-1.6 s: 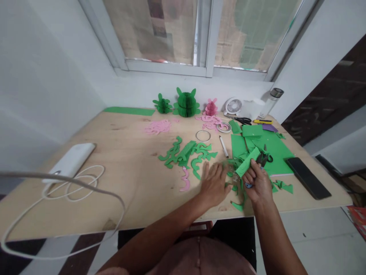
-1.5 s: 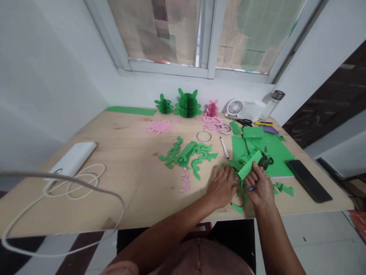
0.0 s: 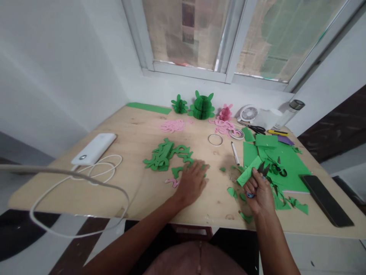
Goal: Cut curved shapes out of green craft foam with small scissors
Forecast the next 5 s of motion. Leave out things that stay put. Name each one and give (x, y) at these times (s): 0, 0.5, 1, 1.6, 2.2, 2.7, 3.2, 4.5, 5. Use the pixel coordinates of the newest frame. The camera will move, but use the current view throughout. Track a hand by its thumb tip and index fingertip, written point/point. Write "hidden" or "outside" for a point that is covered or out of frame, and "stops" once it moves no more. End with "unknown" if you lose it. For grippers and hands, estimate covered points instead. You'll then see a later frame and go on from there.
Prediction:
small scissors with blue handles: (259, 176) (262, 178) (265, 179) (263, 178) (268, 177) (250, 175) (234, 170) (243, 172) (241, 172)
light green folded strip: (249, 171) (250, 173) (253, 173) (252, 173) (260, 173) (242, 169) (224, 168) (231, 170) (230, 170)
pile of green wavy cutouts: (164, 156) (164, 156) (164, 156) (164, 156) (164, 156) (164, 156) (161, 155) (170, 152) (176, 161)
bunch of green scraps: (238, 189) (238, 189) (238, 189) (238, 189) (238, 187) (255, 186) stops
pink wavy cutouts: (172, 182) (155, 188) stops
left hand: (204, 179)/(208, 168) (199, 163)/(199, 168) (203, 150)/(204, 153) (195, 182)/(200, 174) (232, 195)/(232, 180) (201, 194)/(203, 182) (193, 167)/(193, 159) (171, 165)/(169, 157) (177, 159)/(175, 152)
right hand: (252, 169)/(260, 183) (253, 171)/(262, 186) (256, 171)/(264, 185) (255, 171)/(263, 185) (261, 170)/(269, 183) (243, 167)/(252, 179) (226, 165)/(235, 177) (234, 166)/(243, 179) (231, 167)/(241, 179)

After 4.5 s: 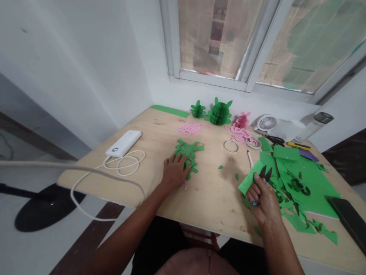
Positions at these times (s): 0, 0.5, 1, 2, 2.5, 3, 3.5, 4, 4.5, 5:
green folded strip: hidden hidden (188, 149) (201, 144) (214, 164) stops
pile of green wavy cutouts: (188, 154) (192, 163) (190, 165) (193, 171) (193, 161) (191, 163) (189, 165) stops
left hand: (188, 166)/(187, 158) (194, 161)/(192, 153) (182, 154)/(188, 143) (198, 151)/(198, 152) (190, 164)/(187, 163) (188, 154)/(189, 152) (189, 153)/(190, 148) (189, 152)/(191, 149) (189, 146)/(190, 146) (189, 139)/(191, 140)

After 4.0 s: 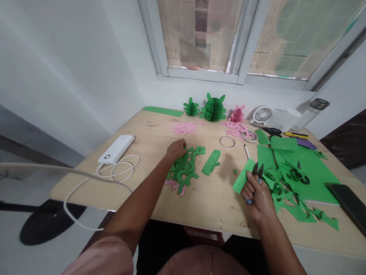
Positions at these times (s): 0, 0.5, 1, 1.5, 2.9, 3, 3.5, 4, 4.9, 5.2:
small scissors with blue handles: (256, 178) (256, 179) (259, 181) (285, 183) (268, 183) (268, 183) (269, 187) (269, 194) (294, 209) (290, 205)
light green folded strip: (244, 176) (244, 177) (245, 178) (272, 179) (256, 179) (255, 180) (255, 183) (254, 189) (277, 201) (272, 197)
green folded strip: hidden hidden hidden hidden (181, 166) (181, 166) (184, 164) (171, 153) (253, 173) (253, 173)
left hand: (185, 152)/(186, 149) (183, 145)/(184, 146) (181, 139)/(183, 140) (240, 169)/(242, 166) (176, 176)/(172, 176) (175, 177)/(172, 177) (173, 175)/(173, 177) (163, 167)/(163, 169) (238, 183)/(237, 180) (188, 183)/(187, 175)
right hand: (246, 172)/(255, 186) (246, 173)/(256, 187) (248, 174)/(258, 188) (274, 176)/(285, 192) (257, 177)/(269, 193) (256, 177)/(268, 192) (258, 182)/(268, 197) (258, 186)/(267, 202) (281, 200)/(293, 218) (277, 197)/(286, 213)

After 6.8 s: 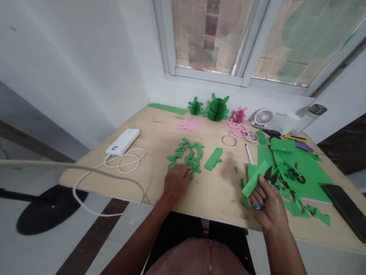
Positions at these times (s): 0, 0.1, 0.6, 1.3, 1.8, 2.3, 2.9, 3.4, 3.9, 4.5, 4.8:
small scissors with blue handles: (268, 183) (270, 183) (264, 184) (253, 187) (252, 188) (251, 187) (246, 189) (246, 185) (233, 161) stops
light green folded strip: (255, 178) (256, 179) (251, 183) (242, 184) (240, 186) (240, 185) (234, 187) (234, 183) (223, 160) stops
left hand: (190, 171)/(193, 172) (185, 173)/(189, 171) (185, 165)/(187, 164) (191, 176)/(190, 175) (187, 184)/(189, 184) (179, 162)/(185, 162) (187, 155)/(189, 154) (185, 153)/(191, 151) (185, 150)/(188, 153) (184, 151)/(186, 151) (183, 153)/(184, 154)
right hand: (257, 177)/(267, 193) (258, 177)/(268, 194) (254, 179)/(263, 194) (245, 182)/(253, 196) (244, 183)/(252, 197) (243, 181)/(251, 196) (238, 184)/(245, 197) (238, 180)/(245, 193) (226, 156)/(232, 166) stops

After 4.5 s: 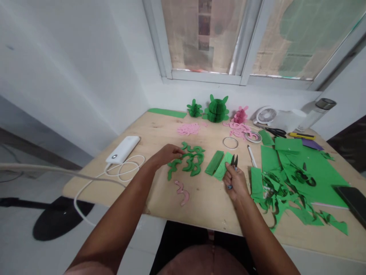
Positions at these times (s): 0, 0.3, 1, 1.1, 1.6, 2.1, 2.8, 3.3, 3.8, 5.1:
left hand: (183, 157)/(184, 157) (181, 159)/(183, 159) (188, 149)/(191, 147) (182, 151)/(185, 149) (174, 165)/(173, 165) (189, 153)/(193, 153) (189, 159)/(200, 160) (173, 163)/(173, 161) (173, 166)/(175, 160) (175, 155)/(175, 154)

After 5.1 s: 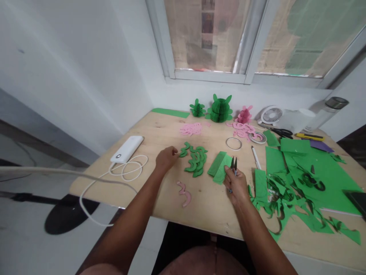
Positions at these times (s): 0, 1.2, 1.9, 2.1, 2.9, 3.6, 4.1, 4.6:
single green wavy cutout: hidden (179, 158) (178, 162) (179, 162) (184, 164) (182, 167) (179, 159) (176, 146)
left hand: (177, 155)/(178, 154) (175, 162)/(176, 160) (175, 164)/(176, 162) unknown

